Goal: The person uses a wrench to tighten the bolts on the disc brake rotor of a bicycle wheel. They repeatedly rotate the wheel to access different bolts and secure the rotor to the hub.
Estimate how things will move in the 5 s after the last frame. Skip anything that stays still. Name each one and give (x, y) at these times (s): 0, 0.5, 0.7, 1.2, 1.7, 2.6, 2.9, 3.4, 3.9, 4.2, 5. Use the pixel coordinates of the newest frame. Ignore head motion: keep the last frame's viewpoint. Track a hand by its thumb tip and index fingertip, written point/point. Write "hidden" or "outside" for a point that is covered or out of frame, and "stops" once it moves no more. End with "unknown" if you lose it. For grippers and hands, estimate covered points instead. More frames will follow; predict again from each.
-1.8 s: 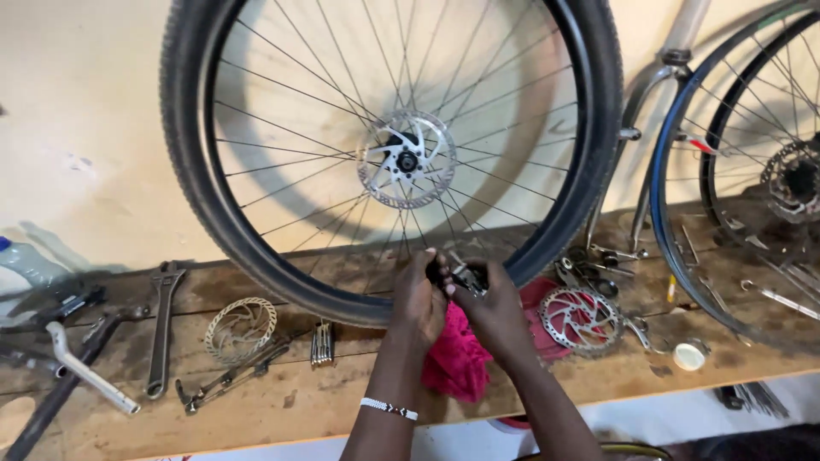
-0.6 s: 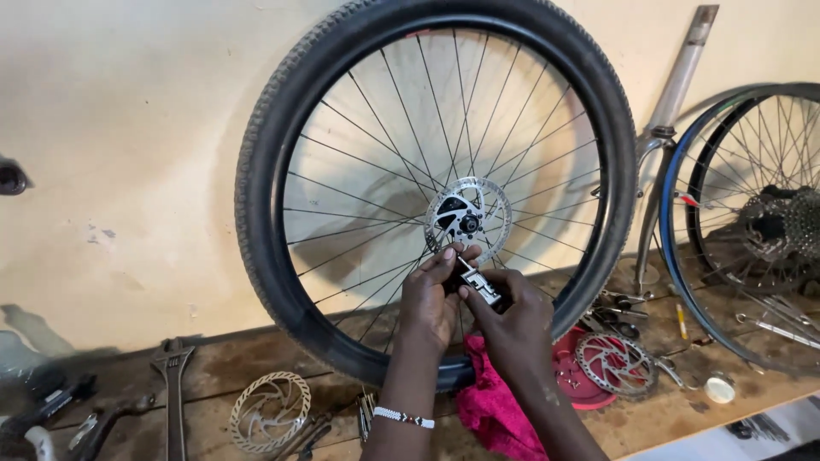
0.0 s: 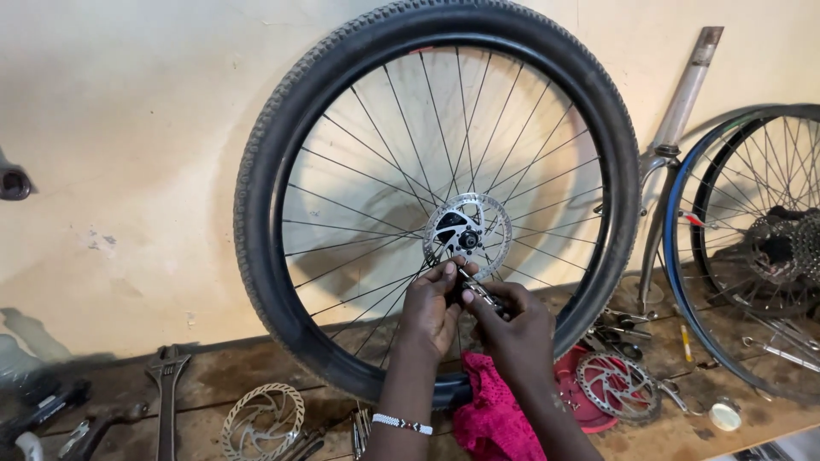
black and silver folding multi-tool wrench: (482, 293) (491, 285) (494, 283) (485, 272) (477, 263) (471, 253) (468, 253) (477, 255) (475, 258) (474, 249) (470, 252)
left hand: (454, 266)/(463, 262) (464, 257)/(472, 255) (467, 256)/(476, 252) (463, 247)/(472, 246) (460, 239)/(472, 235) (460, 253)/(472, 251) (465, 254)/(476, 253) (469, 243)/(476, 244) (460, 249)/(468, 250) (459, 251)/(476, 257) (451, 240)/(469, 246)
right hand: (466, 294)/(479, 286) (475, 285)/(490, 270) (478, 289)/(492, 270) (472, 281)/(486, 255) (466, 265)/(475, 241) (455, 252)/(474, 242) (469, 227)/(475, 254) (472, 225)/(476, 276) (475, 249)/(488, 267) (487, 239)/(472, 271) (459, 262)/(481, 263)

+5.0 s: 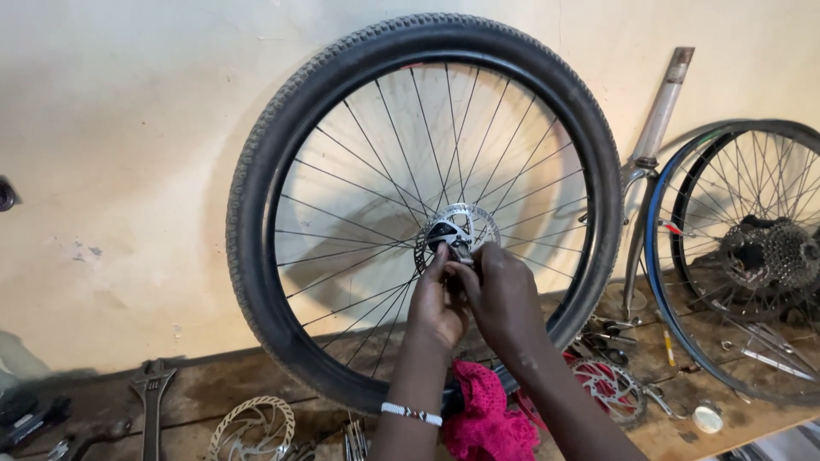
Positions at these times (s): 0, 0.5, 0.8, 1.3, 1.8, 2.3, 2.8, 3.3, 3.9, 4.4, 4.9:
black and silver folding multi-tool wrench: (461, 259) (465, 265) (466, 263) (466, 258) (465, 262) (460, 260) (461, 260) (462, 264) (455, 270) (461, 270) (448, 278)
left hand: (443, 248)/(459, 254) (448, 251)/(460, 284) (457, 242)/(469, 256) (453, 257)/(470, 274) (451, 249)/(472, 254) (439, 254)/(456, 273) (449, 245)/(464, 261) (444, 243)/(465, 265) (441, 253)/(449, 260) (450, 246)/(454, 270) (440, 257)/(450, 270)
right hand: (450, 268)/(472, 270) (467, 254)/(460, 295) (454, 280)/(470, 256) (483, 245)/(466, 276) (458, 283)/(468, 252) (468, 249)/(452, 273) (452, 274)/(468, 255) (467, 247)/(460, 288) (450, 263)/(472, 276) (466, 257)/(458, 291) (443, 260)/(452, 303)

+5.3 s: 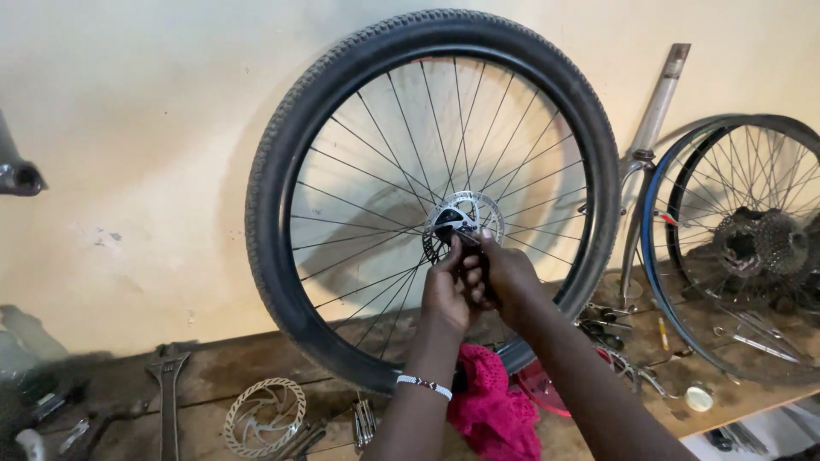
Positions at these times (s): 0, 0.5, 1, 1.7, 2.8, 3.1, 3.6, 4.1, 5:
black and silver folding multi-tool wrench: (471, 246) (463, 253) (475, 249) (459, 251) (461, 251) (461, 250) (464, 227) (453, 227) (445, 224)
left hand: (457, 236)/(471, 261) (456, 234)/(466, 236) (467, 233)/(474, 254) (446, 236)/(461, 254) (451, 230)/(469, 239) (464, 222)/(471, 222) (405, 249)/(402, 250) (419, 263)/(407, 285) (423, 262)/(408, 276)
right hand: (486, 234)/(468, 264) (461, 232)/(470, 249) (477, 237)/(468, 270) (468, 231)/(480, 259) (458, 227)/(482, 249) (468, 224)/(483, 255) (460, 230)/(473, 244) (463, 243)/(470, 236) (441, 232)/(458, 228)

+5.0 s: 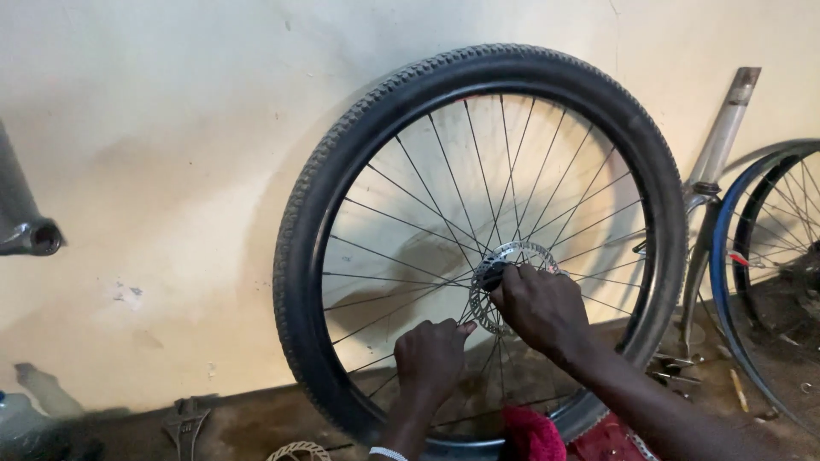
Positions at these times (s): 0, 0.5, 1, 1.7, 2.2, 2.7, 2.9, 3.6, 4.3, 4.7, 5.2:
black and silver folding multi-tool wrench: (496, 280) (499, 284) (545, 293) (535, 286) (519, 282) (524, 280) (543, 293) (542, 289) (533, 280) (542, 294) (544, 299)
right hand: (492, 290)/(511, 285) (496, 282)/(508, 285) (527, 301)/(544, 293) (522, 290)/(533, 292) (514, 291)/(530, 281) (511, 282)/(529, 286) (532, 303)/(545, 303) (536, 296)/(543, 296) (530, 278)/(537, 292) (531, 294)/(545, 304) (541, 307)/(542, 306)

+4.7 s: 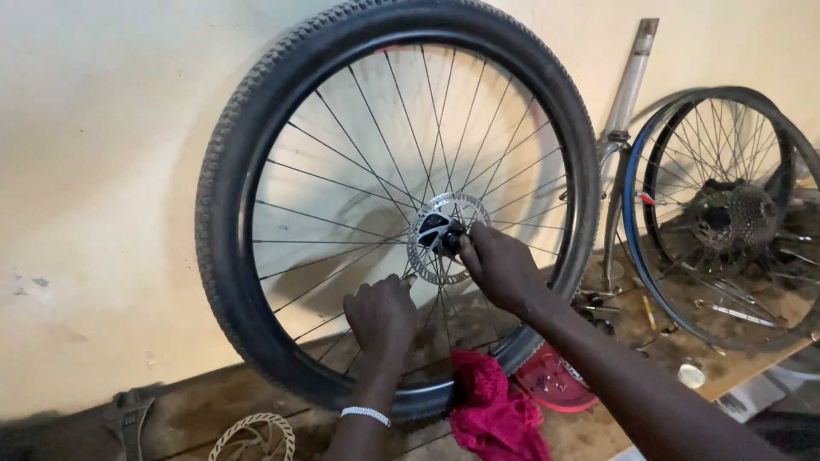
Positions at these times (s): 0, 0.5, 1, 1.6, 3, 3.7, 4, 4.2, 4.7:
black and silver folding multi-tool wrench: (466, 239) (469, 244) (468, 240) (466, 242) (458, 255) stops
right hand: (455, 240)/(470, 250) (465, 252)/(468, 252) (460, 259)/(469, 245) (465, 261)/(471, 252) (456, 259)/(462, 265) stops

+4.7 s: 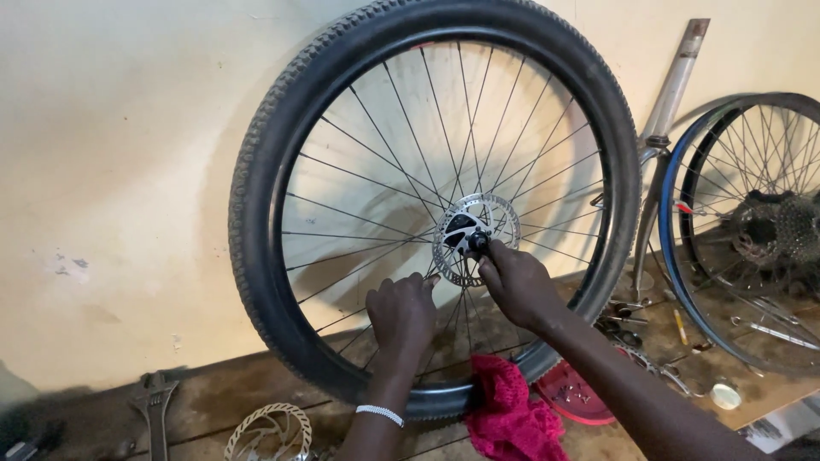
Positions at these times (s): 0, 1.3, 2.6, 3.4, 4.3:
bicycle wheel with black knobby tire and disc rotor: (439, 210) (439, 210) (439, 210) (451, 220) (549, 220)
left hand: (428, 281)/(421, 294) (429, 278)/(420, 297) (501, 369)/(491, 366) (227, 214)/(264, 274) (423, 197)/(358, 237)
right hand: (479, 260)/(484, 265) (471, 256)/(484, 262) (532, 399)/(551, 398) (620, 288)/(598, 301) (696, 269)/(657, 291)

